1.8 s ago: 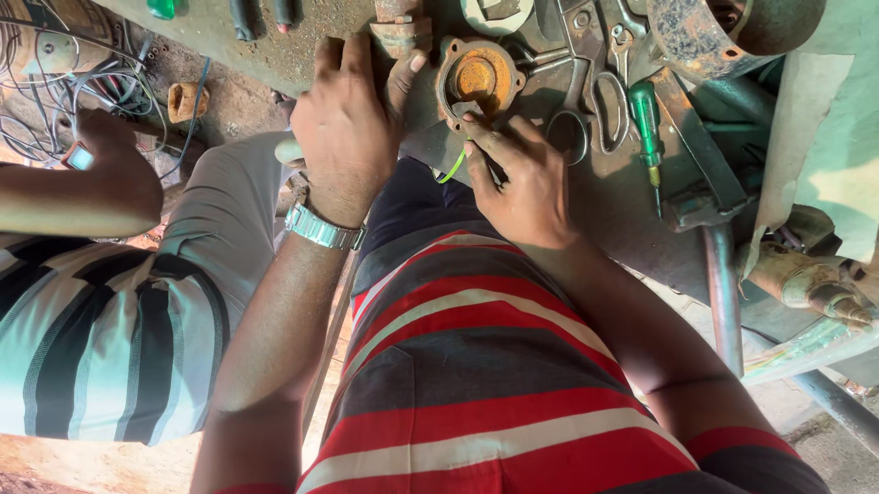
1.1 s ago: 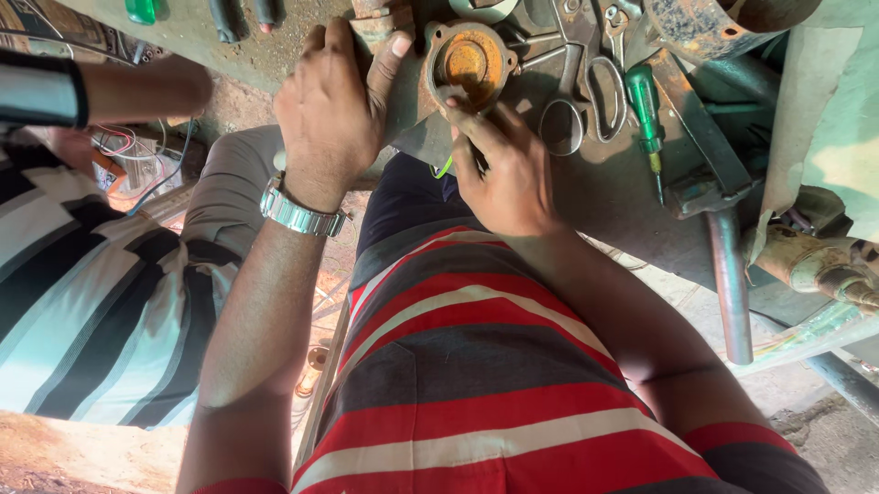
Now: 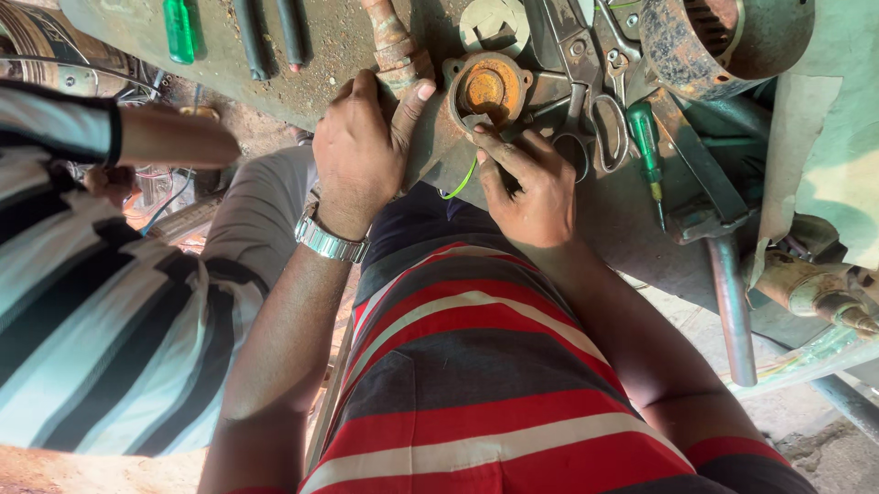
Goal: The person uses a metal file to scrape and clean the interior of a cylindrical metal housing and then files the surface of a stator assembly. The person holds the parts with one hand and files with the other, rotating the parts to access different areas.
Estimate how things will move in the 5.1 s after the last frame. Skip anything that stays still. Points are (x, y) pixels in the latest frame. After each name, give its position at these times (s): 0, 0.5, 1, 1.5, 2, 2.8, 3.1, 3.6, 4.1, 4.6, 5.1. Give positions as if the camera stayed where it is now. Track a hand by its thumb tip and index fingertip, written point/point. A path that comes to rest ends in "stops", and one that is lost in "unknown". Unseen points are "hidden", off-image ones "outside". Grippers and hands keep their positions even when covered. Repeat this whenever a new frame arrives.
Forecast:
rusty metal pump housing with pipes: (434, 107) (431, 104) (435, 105) (430, 104) (432, 95) (432, 90) (430, 86) (428, 87) (429, 83) (435, 87) (425, 98)
flat metal file: (481, 128) (498, 136) (478, 126) (470, 104) (467, 99) (466, 91) (468, 80) (466, 67) (467, 56) (494, 77) (543, 77)
left hand: (432, 91)/(378, 93) (417, 94)/(375, 80) (422, 93)/(376, 90) (415, 88)/(375, 99) (418, 85)/(379, 118) (417, 84)/(378, 122) (415, 81)/(380, 118) (413, 80)/(380, 116) (413, 79)/(380, 118) (422, 93)/(382, 123) (434, 173)/(349, 62)
right hand: (481, 155)/(478, 124) (484, 155)/(478, 128) (483, 153)/(476, 125) (474, 147)/(467, 110) (473, 129)/(465, 97) (471, 121)/(463, 89) (468, 112)/(460, 84) (466, 106)/(456, 76) (465, 101)/(456, 68) (494, 109)/(495, 71) (530, 106)/(523, 69)

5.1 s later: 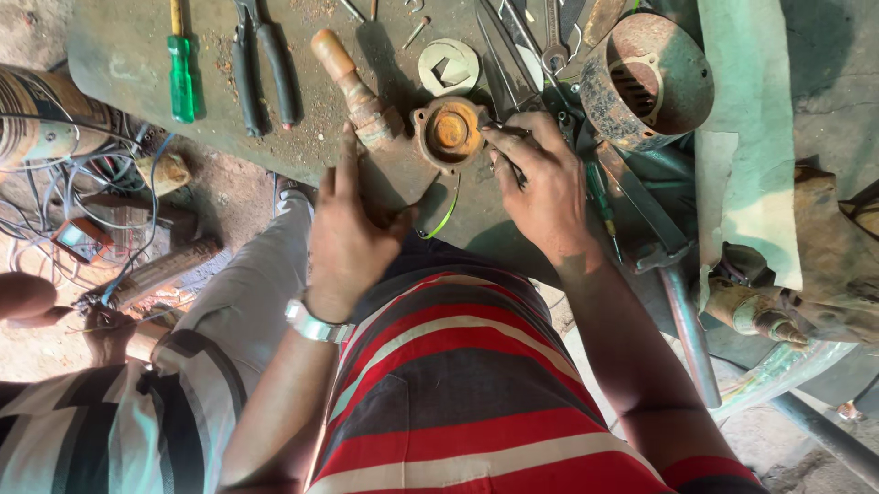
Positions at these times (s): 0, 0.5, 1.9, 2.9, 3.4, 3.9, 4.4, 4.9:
rusty metal pump housing with pipes: (404, 151) (392, 170) (394, 164) (389, 157) (388, 210) (382, 262) (360, 267) (291, 327)
flat metal file: (505, 133) (478, 152) (460, 147) (491, 143) hidden hidden hidden hidden
left hand: (413, 215)/(338, 121) (410, 207)/(339, 122) (410, 202)/(355, 104) (382, 209)/(355, 98) (383, 269)/(269, 197) (274, 308)/(250, 195) (342, 372)/(216, 219) (294, 328)/(228, 241)
right hand: (496, 157)/(488, 127) (484, 185)/(473, 158) (464, 165)/(453, 152) (498, 156)/(497, 134) (617, 172)/(635, 147) (623, 181)/(643, 153) (632, 200)/(655, 165) (619, 200)/(645, 167)

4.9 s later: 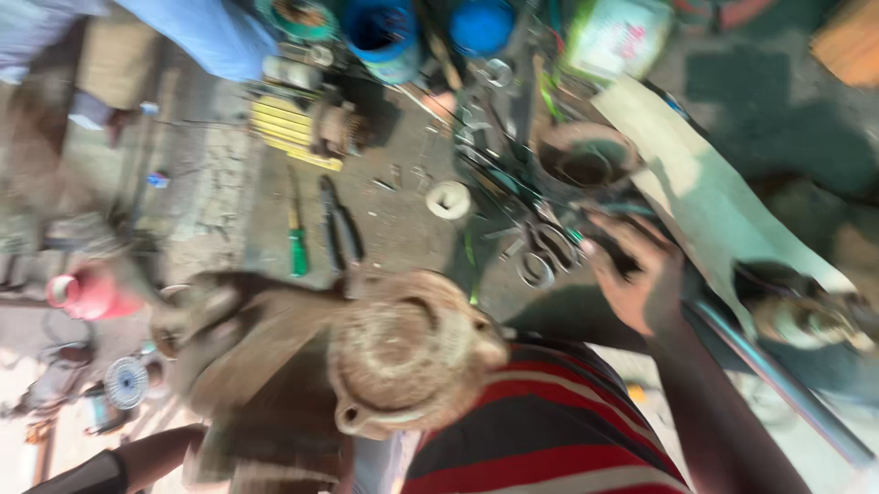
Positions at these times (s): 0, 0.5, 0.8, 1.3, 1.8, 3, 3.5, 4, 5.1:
rusty metal pump housing with pipes: (343, 364) (372, 341) (369, 321) (391, 254) (421, 267) (426, 299) (448, 325) (514, 261) (547, 221)
left hand: (342, 360)/(307, 314) (382, 299)/(346, 261) (418, 314)/(375, 280) (475, 295)/(406, 236) (486, 304)/(445, 221) (425, 351)/(344, 278) (448, 385)/(360, 282) (499, 305)/(460, 205) (527, 244)/(505, 174)
right hand: (588, 245)/(592, 215) (563, 240)/(567, 211) (555, 240)/(561, 204) (570, 233)/(578, 198) (584, 227)/(598, 195) (512, 325)/(505, 262) (549, 357)/(532, 281) (575, 256)/(563, 240) (617, 249)/(631, 234)

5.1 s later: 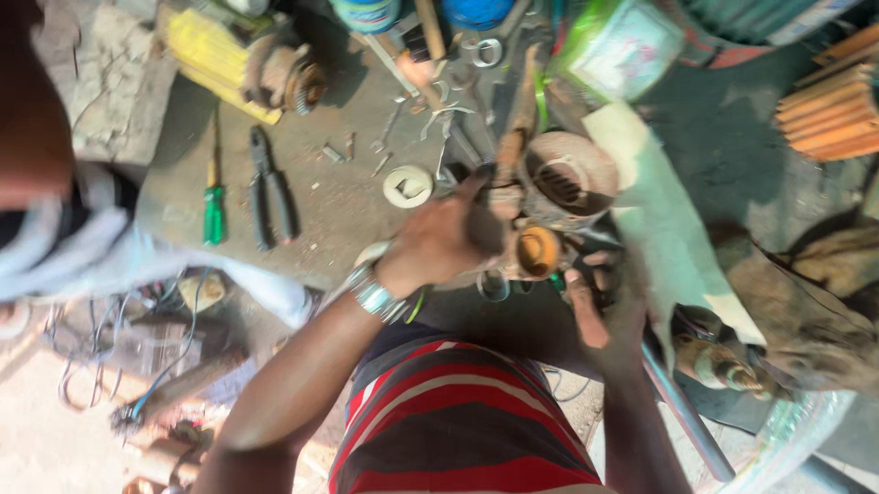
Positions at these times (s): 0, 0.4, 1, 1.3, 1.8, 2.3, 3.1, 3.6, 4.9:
rusty metal pump housing with pipes: (511, 233) (488, 223) (466, 210) stops
flat metal file: (563, 255) (559, 255) (432, 266) (391, 235) (395, 126) (355, 104) (364, 103) (370, 94) (434, 112)
black-handled pliers: (269, 187) (269, 187) (265, 169) (254, 173) (276, 137) (295, 131) (216, 159) (232, 159) (349, 174)
left hand: (488, 257)/(476, 173) (474, 208)/(454, 172) (303, 220)/(254, 175) (277, 230)/(248, 168) (312, 197)/(309, 154) (319, 155)/(332, 142) (254, 124)/(246, 109) (276, 173)/(268, 162) (422, 222)/(425, 156)
right hand: (573, 274)/(589, 261) (515, 264)/(530, 233) (394, 259)/(410, 264) (371, 228)/(371, 223) (372, 161)/(403, 143) (350, 136)/(361, 102) (332, 140)/(362, 125) (337, 141)/(372, 113) (408, 88)/(418, 85)

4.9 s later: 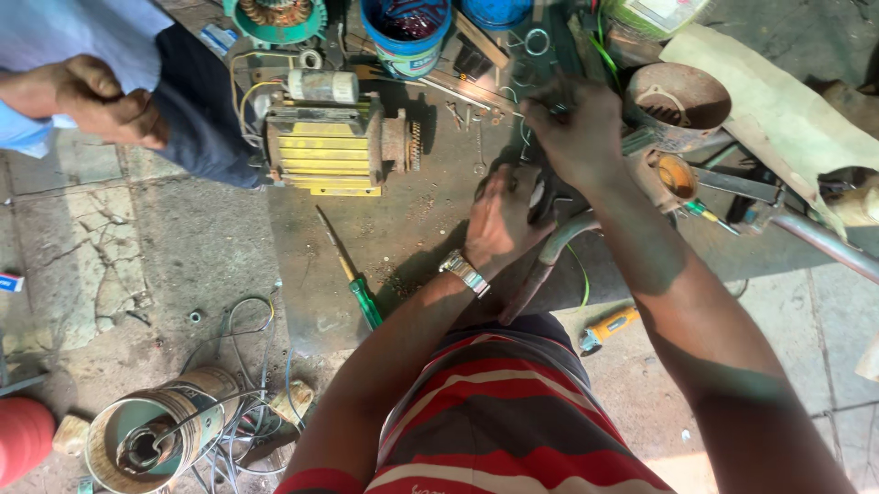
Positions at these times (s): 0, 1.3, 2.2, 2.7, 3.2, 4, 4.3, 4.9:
flat metal file: (556, 107) hidden (556, 230) (556, 248) (539, 287) (504, 276) (528, 272) (521, 273)
yellow motor stator assembly: (338, 143) (423, 214) (454, 253) (449, 259) (459, 252) (477, 244) (472, 241) (480, 235)
left hand: (561, 213)/(538, 155) (379, 191)/(366, 199) (397, 255)/(397, 264) (382, 269)/(379, 275) (392, 265)/(395, 285) (423, 270)/(425, 282) (415, 262)/(417, 272) (429, 263)/(429, 273)
right hand: (523, 98)/(529, 92) (565, 261)/(574, 272) (543, 240)/(530, 203) (556, 273)/(547, 241) (540, 303)/(525, 279) (516, 295)/(502, 275) (540, 288)/(525, 270) (528, 288)/(511, 266)

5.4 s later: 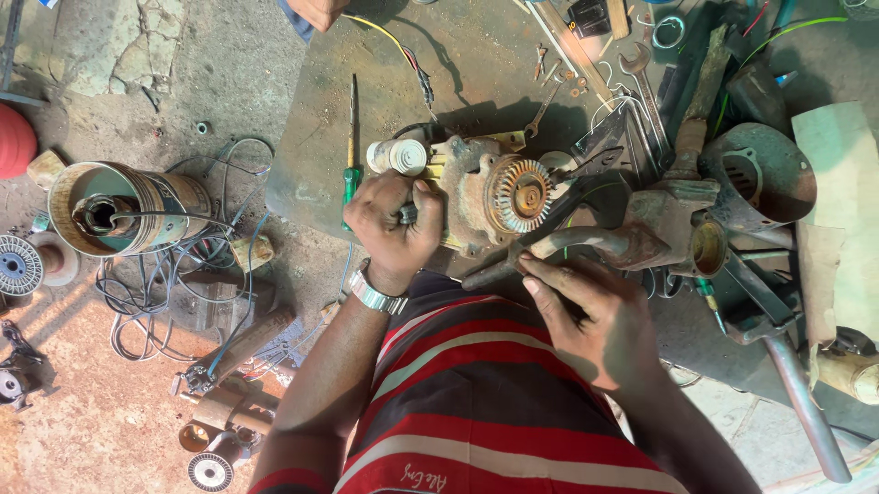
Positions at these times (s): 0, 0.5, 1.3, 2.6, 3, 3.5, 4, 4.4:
flat metal file: (522, 261) (531, 240) (459, 168) (432, 179) (442, 169) (433, 168) (425, 154) (426, 153)
yellow motor stator assembly: (488, 195) (448, 192) (388, 185) (384, 190) (386, 193) stops
left hand: (421, 187)/(418, 196) (385, 181)/(388, 137) (394, 244)/(386, 138) (406, 230)/(386, 146) (399, 238)/(382, 148) (404, 236)/(390, 147) (401, 236)/(387, 147) (402, 244)/(389, 146)
right hand: (528, 283)/(522, 255) (491, 246)/(513, 182) (469, 203)/(467, 148) (439, 224)/(444, 178) (464, 218)/(463, 178) (460, 202)/(436, 155) (454, 190)/(434, 145) (459, 190)/(445, 157)

